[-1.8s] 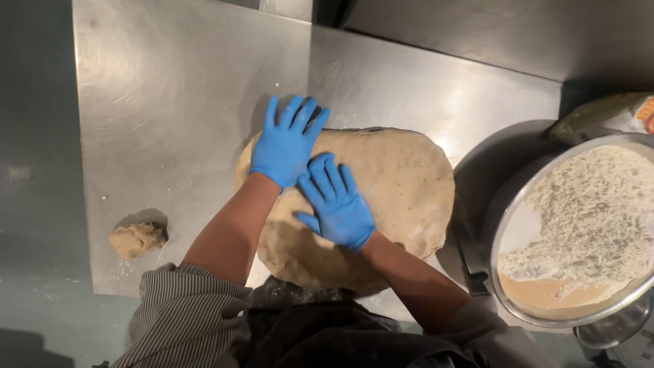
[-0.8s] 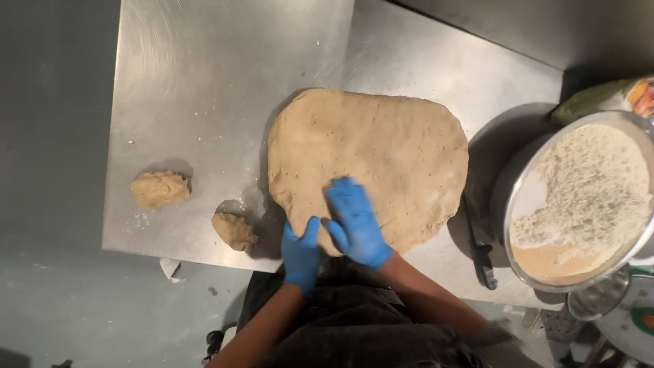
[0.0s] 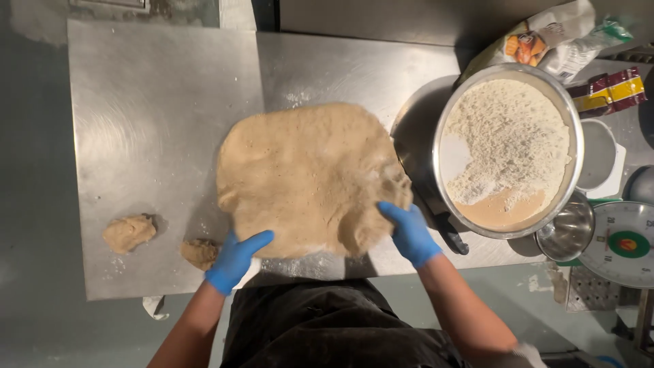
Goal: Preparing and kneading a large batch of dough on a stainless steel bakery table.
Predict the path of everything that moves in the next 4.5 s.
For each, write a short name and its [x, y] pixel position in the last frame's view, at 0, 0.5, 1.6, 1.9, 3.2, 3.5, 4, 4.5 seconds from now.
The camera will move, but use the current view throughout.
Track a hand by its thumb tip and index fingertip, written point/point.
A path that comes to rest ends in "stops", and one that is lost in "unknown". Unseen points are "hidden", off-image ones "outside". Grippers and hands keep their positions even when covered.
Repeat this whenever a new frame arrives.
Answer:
large slab of dough: [310, 181] [313, 199] [309, 189] [308, 178] [310, 172] [305, 162] [297, 168] [308, 165]
left hand: [264, 233]/[260, 210] [229, 155]/[250, 163] [345, 175]/[339, 149] [363, 175]/[365, 137] [282, 103]/[263, 105] [251, 102]/[242, 106] [277, 176]/[272, 149] [313, 163]/[315, 132]
right hand: [384, 205]/[380, 195] [411, 166]/[399, 167] [366, 206]/[371, 197] [389, 224]/[397, 225] [294, 142]/[304, 108] [233, 163]/[239, 123] [265, 134]/[268, 132] [315, 117]/[326, 123]

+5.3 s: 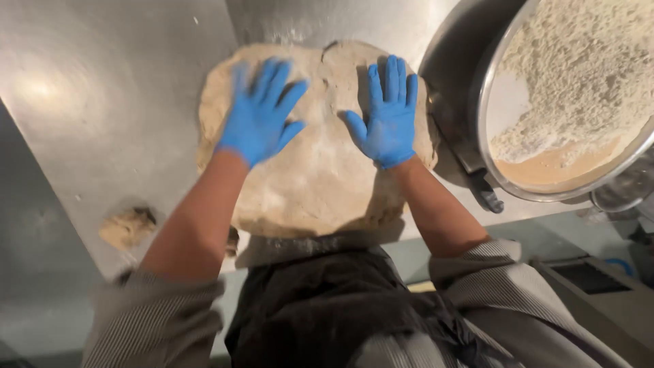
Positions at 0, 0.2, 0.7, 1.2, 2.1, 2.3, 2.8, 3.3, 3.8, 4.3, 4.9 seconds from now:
large slab of dough: [317, 140] [310, 145] [316, 145] [313, 146] [311, 162] [313, 162] [326, 156] [294, 199] [291, 146] [294, 165] [295, 157]
small lump of dough: [232, 241] [232, 241] [232, 241] [232, 241] [232, 241] [232, 241] [232, 241] [232, 241] [232, 241] [217, 250] [83, 161]
left hand: [295, 136]/[292, 95] [268, 135]/[245, 95] [298, 188]/[299, 163] [335, 225]/[344, 197] [374, 237]/[384, 209] [339, 203]/[336, 181] [287, 107]/[256, 73] [219, 229]/[203, 186] [258, 245]/[261, 235] [228, 254]/[207, 242] [169, 156]/[108, 150]
right hand: [341, 118]/[374, 72] [323, 154]/[346, 111] [306, 208]/[311, 170] [363, 213]/[370, 190] [374, 176]/[384, 185] [379, 168]/[382, 172] [361, 114]/[377, 101] [454, 185]/[468, 149] [397, 231]/[383, 226] [344, 213]/[348, 200] [269, 89]/[265, 50]

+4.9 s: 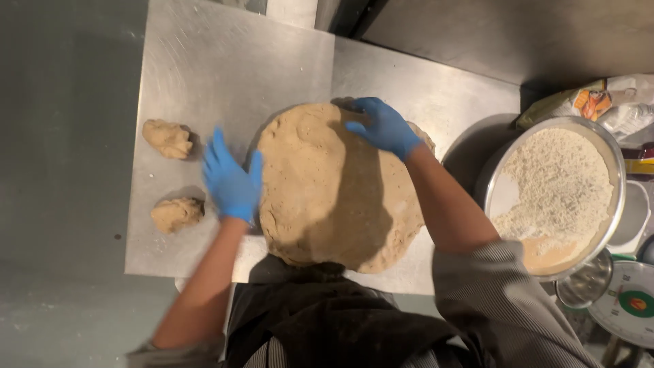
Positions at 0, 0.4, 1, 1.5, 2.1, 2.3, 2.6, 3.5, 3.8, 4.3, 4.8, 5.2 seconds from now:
large slab of dough: [342, 184] [333, 187] [331, 181] [325, 182] [335, 175] [335, 187] [335, 184] [339, 177] [339, 180] [342, 185] [340, 187] [345, 177]
left hand: [252, 153]/[209, 134] [254, 205]/[252, 211] [273, 109]/[262, 115] [300, 140]/[287, 115] [314, 184]/[306, 151] [308, 195]/[289, 163] [297, 204]/[283, 175] [378, 241]/[386, 208] [386, 218]/[389, 191] [386, 187]/[394, 161] [374, 142]/[376, 112] [331, 105]/[320, 74]
right hand: [348, 128]/[351, 102] [324, 120]/[345, 103] [287, 125]/[304, 137] [351, 121]/[362, 135] [388, 144]/[405, 115] [368, 192]/[394, 164] [344, 214]/[360, 180] [438, 235]/[434, 231] [434, 205]/[437, 208] [407, 159]/[412, 166] [397, 116]/[403, 124] [342, 122]/[355, 89]

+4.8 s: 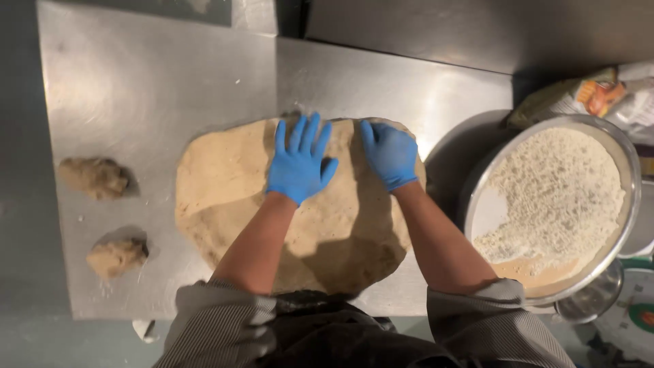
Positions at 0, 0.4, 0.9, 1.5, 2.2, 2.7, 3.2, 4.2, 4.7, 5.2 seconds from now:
large slab of dough: [298, 204] [299, 194] [291, 188] [279, 189] [285, 206] [298, 200] [291, 302] [296, 213] [307, 209] [320, 215]
left hand: [333, 152]/[331, 118] [277, 114]/[259, 77] [231, 98]/[212, 91] [214, 240]/[199, 234] [212, 267]/[215, 262] [243, 274]/[250, 248] [171, 250]/[180, 231] [325, 233]/[318, 199] [361, 208]/[365, 165] [355, 167]/[363, 131]
right hand: [356, 122]/[367, 128] [291, 133]/[301, 93] [230, 171]/[228, 126] [228, 224]/[226, 185] [276, 256]/[283, 222] [384, 252]/[384, 236] [490, 260]/[478, 260] [390, 253]/[386, 253] [480, 285]/[482, 275] [392, 170]/[414, 163]

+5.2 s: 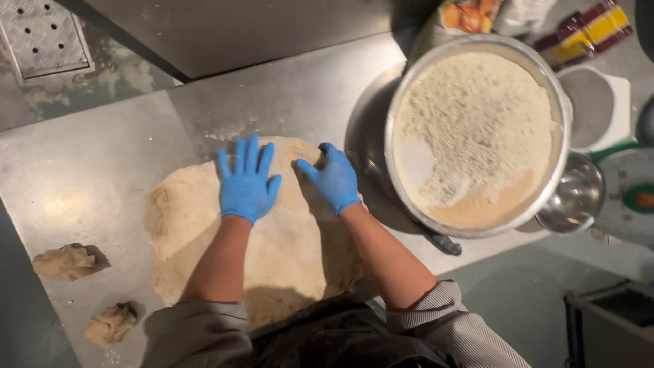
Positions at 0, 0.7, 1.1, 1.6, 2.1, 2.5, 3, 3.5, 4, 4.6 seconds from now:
large slab of dough: [257, 230] [250, 235] [247, 235] [230, 231] [230, 229] [236, 229] [246, 227] [250, 228] [251, 234] [255, 231]
left hand: [279, 175]/[269, 142] [213, 162]/[199, 152] [199, 157]/[185, 165] [153, 172]/[151, 186] [145, 218]/[137, 223] [196, 260]/[169, 246] [307, 266]/[303, 235] [332, 200]/[328, 169] [311, 187]/[302, 155] [298, 165]/[287, 134]
right hand: [303, 165]/[323, 151] [236, 190]/[255, 194] [185, 220]/[200, 217] [155, 265]/[141, 237] [157, 294]/[142, 262] [230, 279]/[226, 253] [331, 234]/[333, 240] [364, 229]/[373, 229] [326, 155]/[337, 167] [298, 137]/[311, 135]

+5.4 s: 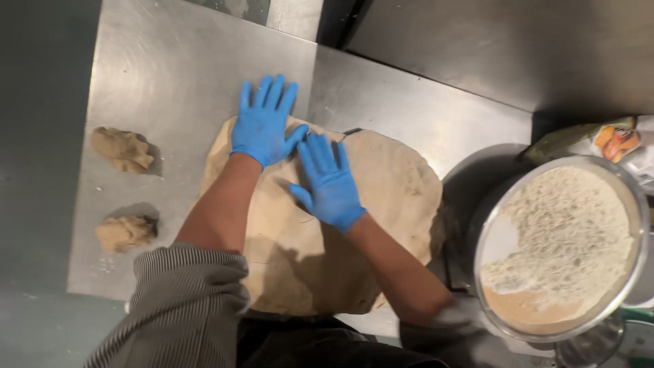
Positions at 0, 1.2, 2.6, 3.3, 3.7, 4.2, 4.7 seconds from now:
large slab of dough: [322, 215] [298, 207] [327, 212] [323, 219] [316, 211] [314, 212] [309, 245]
left hand: [302, 129]/[289, 86] [243, 247]/[235, 218] [411, 220]/[432, 192] [313, 220]/[307, 191] [229, 253]/[201, 227] [221, 270]/[228, 271] [206, 266]/[220, 247]
right hand: [299, 181]/[315, 138] [215, 215]/[224, 172] [390, 290]/[386, 275] [352, 270]/[374, 243] [321, 281]/[336, 250] [380, 297]/[369, 282] [400, 306]/[402, 275]

